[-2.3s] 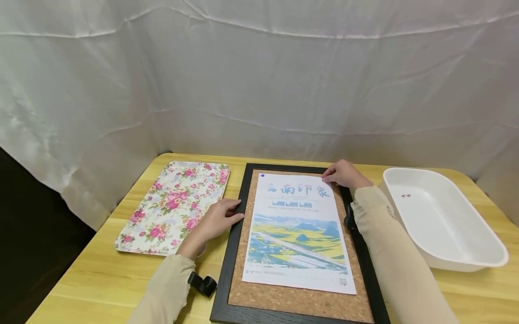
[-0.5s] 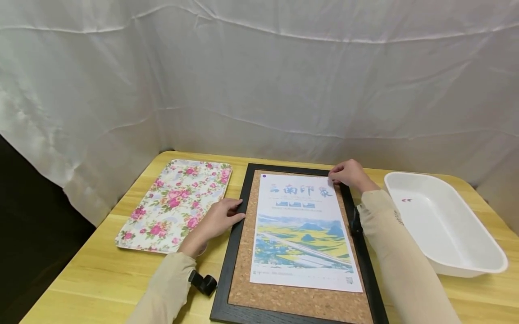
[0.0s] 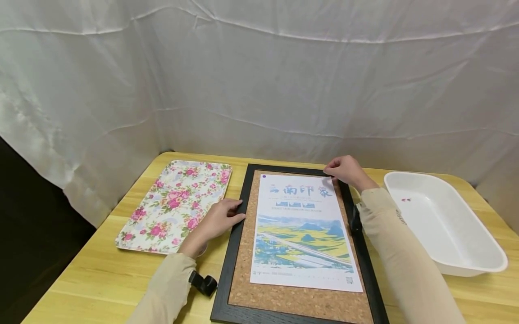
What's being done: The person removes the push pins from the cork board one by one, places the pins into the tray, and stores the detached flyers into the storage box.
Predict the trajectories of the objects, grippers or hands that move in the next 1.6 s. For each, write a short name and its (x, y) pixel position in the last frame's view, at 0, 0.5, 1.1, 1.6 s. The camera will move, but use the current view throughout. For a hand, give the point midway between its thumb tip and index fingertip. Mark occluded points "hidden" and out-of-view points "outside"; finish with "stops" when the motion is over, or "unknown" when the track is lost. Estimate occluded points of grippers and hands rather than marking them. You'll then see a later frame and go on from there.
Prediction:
pale metallic push pin: (324, 171) (325, 169) (327, 164) (340, 151)
right hand: (327, 171) (326, 169) (329, 164) (342, 152)

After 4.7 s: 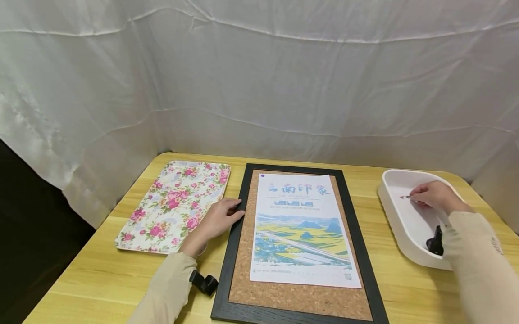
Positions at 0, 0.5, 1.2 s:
right hand: (412, 199) (413, 194) (408, 157)

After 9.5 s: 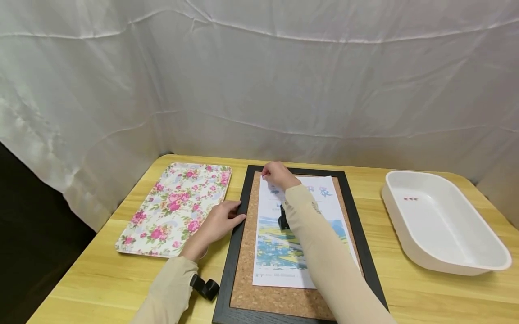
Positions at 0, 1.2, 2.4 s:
purple push pin: (263, 176) (261, 173) (286, 163)
right hand: (264, 177) (262, 173) (287, 164)

